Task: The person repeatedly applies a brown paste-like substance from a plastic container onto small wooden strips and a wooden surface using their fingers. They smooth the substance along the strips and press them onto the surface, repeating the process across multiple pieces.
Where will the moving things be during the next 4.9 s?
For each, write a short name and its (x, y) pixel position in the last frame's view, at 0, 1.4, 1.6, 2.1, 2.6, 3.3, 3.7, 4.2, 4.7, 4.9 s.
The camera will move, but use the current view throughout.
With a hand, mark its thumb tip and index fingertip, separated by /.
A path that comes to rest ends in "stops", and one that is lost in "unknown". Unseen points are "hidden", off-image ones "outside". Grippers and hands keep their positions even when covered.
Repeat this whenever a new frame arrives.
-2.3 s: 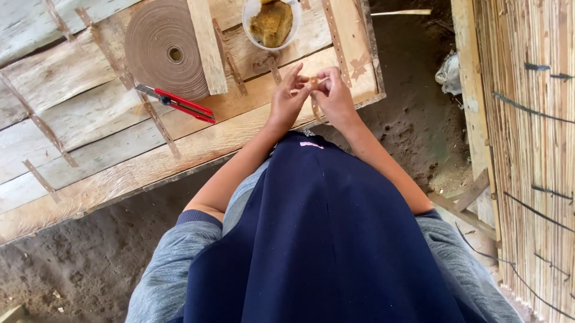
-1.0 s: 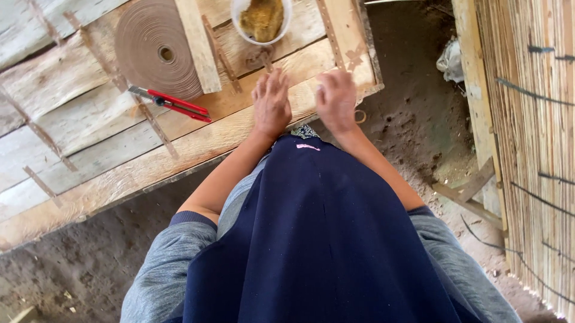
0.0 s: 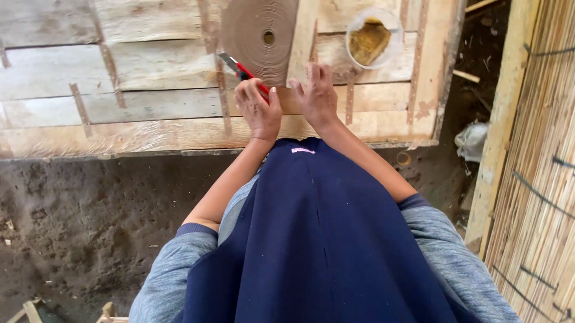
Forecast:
large roll of brown paper tape: (268, 38) (272, 37) (273, 43) (276, 45) (288, 47) (284, 50) (267, 56) (230, 75) (219, 94) (218, 82)
red utility knife: (247, 76) (241, 53) (253, 50) (265, 60) (273, 75) (274, 85) (259, 97) (228, 122) (221, 141) (222, 134)
long flat wooden strip: (304, 38) (294, 24) (290, 20) (286, 15) (286, 27) (276, 14) (281, 102) (204, 31) (184, 41) (183, 32)
clear plastic container with yellow-brown lump: (374, 39) (374, 39) (374, 39) (374, 39) (377, 36) (294, 38) (271, 48) (228, 71) (215, 92) (213, 80)
left hand: (276, 90)/(263, 83) (246, 47)/(227, 43) (252, 52)/(242, 43) (256, 54)/(250, 53) (266, 59)/(262, 61) (262, 59)/(261, 51) (244, 74)/(247, 68) (207, 101)/(211, 90) (194, 118)/(200, 106) (195, 108)/(202, 97)
right hand: (294, 81)/(308, 67) (290, 57)/(319, 37) (295, 61)/(312, 35) (272, 74)/(272, 52) (354, 62)/(357, 47) (371, 50)/(378, 38) (325, 64)/(341, 39) (331, 61)/(332, 42) (329, 47)/(329, 27) (347, 69)/(360, 49)

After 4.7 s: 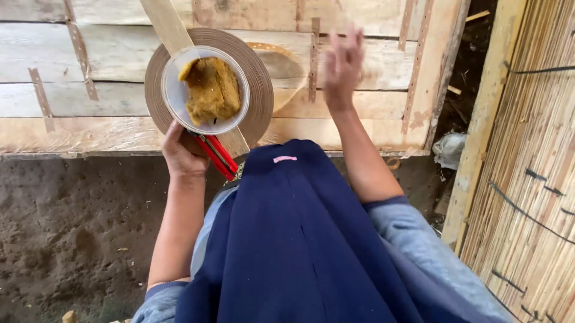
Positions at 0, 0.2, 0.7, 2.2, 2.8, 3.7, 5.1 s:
large roll of brown paper tape: (209, 92) (209, 79) (216, 72) (104, 24) outside (58, 33) outside
red utility knife: (210, 145) (212, 139) (219, 136) (111, 109) (100, 64) (76, 111) outside
long flat wooden strip: (171, 29) (170, 18) outside outside outside outside outside
clear plastic container with yellow-brown lump: (206, 90) (204, 77) (205, 70) (57, 23) outside (9, 31) outside
left hand: (180, 118)/(187, 104) (182, 108)/(190, 94) (189, 100)/(195, 85) (57, 62)/(66, 44) (46, 9)/outside (7, 56)/(18, 46) outside
right hand: (330, 48)/(332, 27) (347, 72)/(361, 53) (304, 49)/(305, 49) (291, 23)/outside outside (221, 30)/(225, 2) (43, 98)/(30, 80)

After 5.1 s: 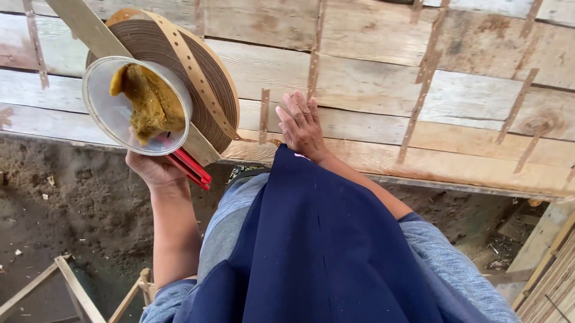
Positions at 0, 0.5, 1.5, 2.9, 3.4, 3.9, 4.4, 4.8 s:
large roll of brown paper tape: (164, 88) (133, 77) (171, 60) (25, 110) (11, 90) outside outside outside
red utility knife: (181, 161) (152, 151) (190, 131) (67, 159) (54, 141) (3, 113) outside outside
long flat wooden strip: (102, 43) (50, 15) (133, 10) (8, 53) outside outside outside outside
clear plastic container with yellow-brown lump: (137, 106) (102, 92) (170, 75) (52, 112) (44, 94) outside outside outside
left hand: (134, 124)/(140, 105) (97, 109)/(112, 89) (150, 94)/(161, 86) (34, 126)/(41, 118) (21, 108)/(33, 98) outside outside outside
right hand: (280, 124)/(276, 108) (244, 104)/(236, 89) (224, 38)/(218, 12) (14, 137)/(19, 97) (9, 115)/(22, 77) (82, 28)/outside outside outside

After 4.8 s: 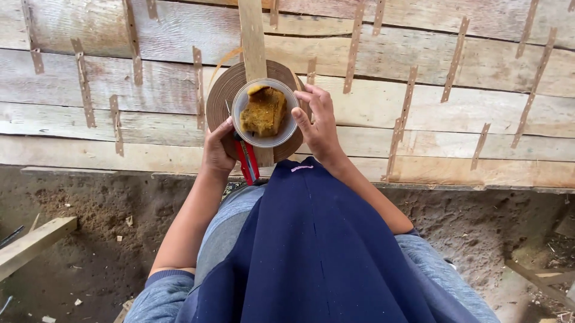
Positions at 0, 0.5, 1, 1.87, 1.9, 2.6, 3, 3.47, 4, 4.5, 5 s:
large roll of brown paper tape: (259, 114) (225, 93) outside outside outside outside outside outside hidden hidden hidden
red utility knife: (244, 152) (220, 134) (216, 57) outside outside outside outside outside hidden hidden hidden
long flat wooden strip: (255, 58) (217, 28) outside outside outside outside outside outside hidden hidden hidden
clear plastic container with yellow-brown lump: (265, 113) (238, 86) outside outside outside outside outside outside hidden hidden hidden
left hand: (233, 121)/(234, 117) (202, 101)/(207, 97) (178, 15)/(194, 10) outside outside outside outside outside (270, 3)/outside (261, 85)/(251, 57) (266, 67)/(254, 34)
right hand: (292, 111)/(296, 94) (271, 99)/(278, 74) (287, 18)/outside outside outside outside outside outside outside (291, 72)/(301, 44) (296, 51)/(302, 29)

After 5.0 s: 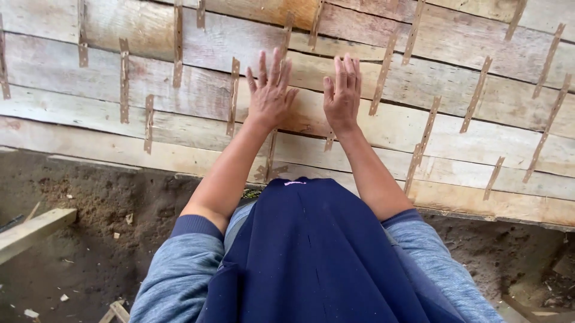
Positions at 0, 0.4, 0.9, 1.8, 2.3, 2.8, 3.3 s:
left hand: (296, 90)/(289, 60) (298, 21)/outside (299, 12)/outside (229, 112)/(225, 89) (179, 155)/(175, 136) (170, 165)/(169, 148) (82, 125)/(70, 104)
right hand: (327, 79)/(336, 60) (303, 12)/outside outside (285, 121)/(295, 103) (265, 148)/(267, 131) (215, 155)/(212, 136) (116, 125)/(112, 110)

